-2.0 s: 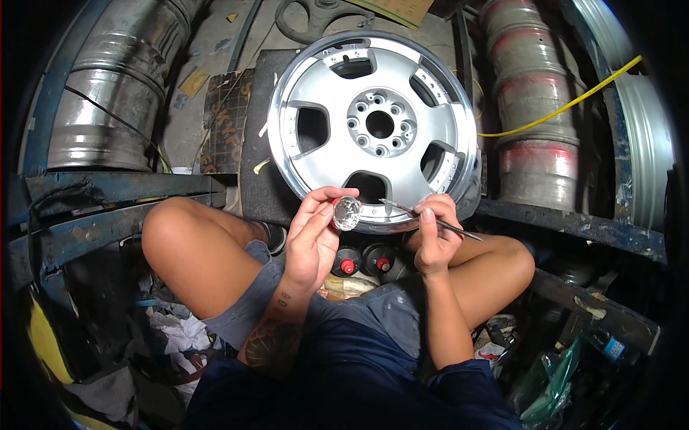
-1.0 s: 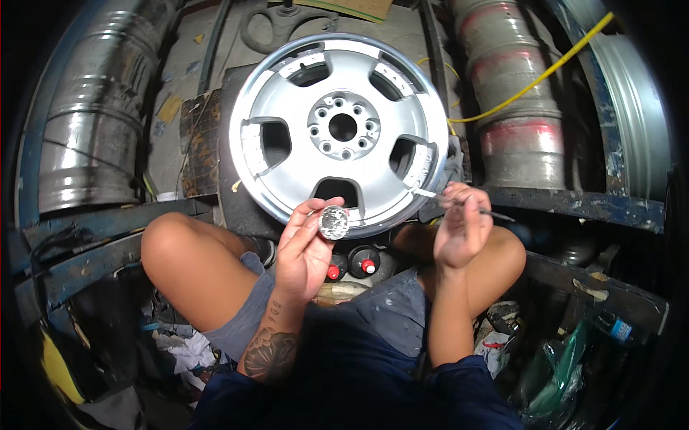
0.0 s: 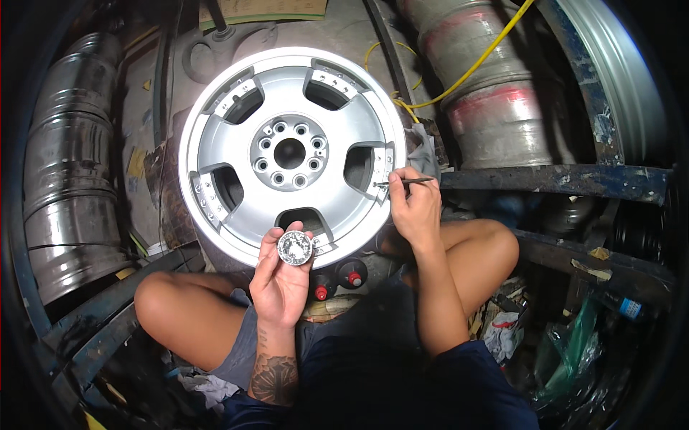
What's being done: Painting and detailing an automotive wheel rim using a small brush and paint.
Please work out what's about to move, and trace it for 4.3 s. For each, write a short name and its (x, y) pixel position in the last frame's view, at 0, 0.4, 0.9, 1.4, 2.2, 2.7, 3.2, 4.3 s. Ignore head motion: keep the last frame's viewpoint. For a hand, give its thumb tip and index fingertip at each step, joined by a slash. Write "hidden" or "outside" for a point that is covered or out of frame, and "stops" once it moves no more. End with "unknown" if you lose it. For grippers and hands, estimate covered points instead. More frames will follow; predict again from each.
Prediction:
small paint cup: (295, 247) (295, 248) (295, 248) (296, 258) (353, 167) (361, 161) (353, 159) (337, 159)
thin black paintbrush: (407, 182) (401, 183) (400, 185) (446, 180) (446, 151) (435, 154) (428, 145) (402, 155)
left hand: (273, 252)/(277, 230) (274, 252)/(278, 230) (273, 252)/(277, 232) (274, 259)/(280, 240) (333, 148)/(350, 143) (344, 145)/(359, 137) (338, 144)/(351, 138) (322, 143)/(338, 138)
right hand: (394, 177)/(395, 178) (391, 178)/(393, 178) (389, 181)/(391, 181) (425, 173)/(426, 171) (454, 137)/(433, 149) (423, 144)/(415, 152) (437, 131)/(420, 142) (396, 151)/(397, 154)

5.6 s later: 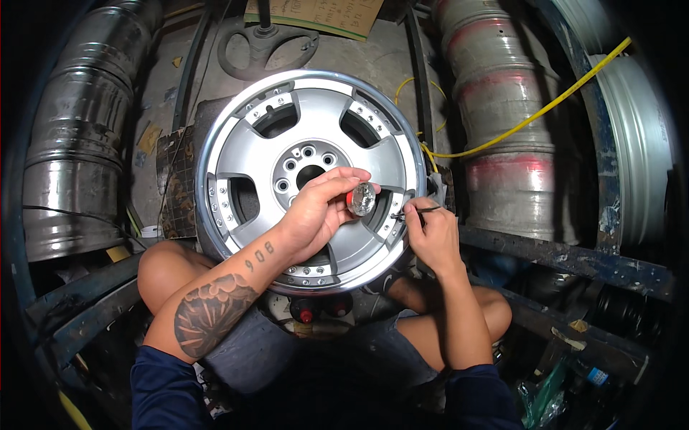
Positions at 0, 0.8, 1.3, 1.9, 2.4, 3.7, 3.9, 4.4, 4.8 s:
thin black paintbrush: (417, 212) (419, 215) (446, 216) (428, 228) (444, 212) (422, 211) (426, 210) (452, 207) (435, 217)
right hand: (412, 208)/(413, 206) (412, 213)/(413, 210) (447, 207)/(434, 208) (419, 222)/(415, 222) (447, 205)/(434, 209) (415, 205)/(416, 210) (422, 204)/(420, 207) (448, 199)/(433, 202) (426, 211)/(417, 212)

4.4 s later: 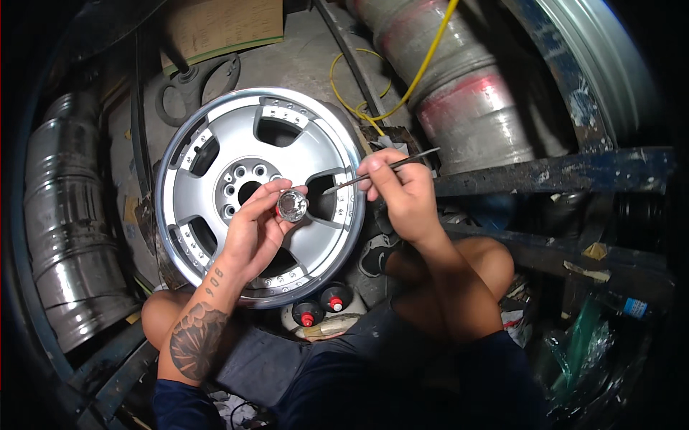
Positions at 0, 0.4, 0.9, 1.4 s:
thin black paintbrush: (382, 169) (364, 187) (360, 196) (379, 156)
right hand: (372, 163)/(361, 172) (348, 185)/(344, 189) (343, 195)/(341, 197) (369, 151)/(367, 158)

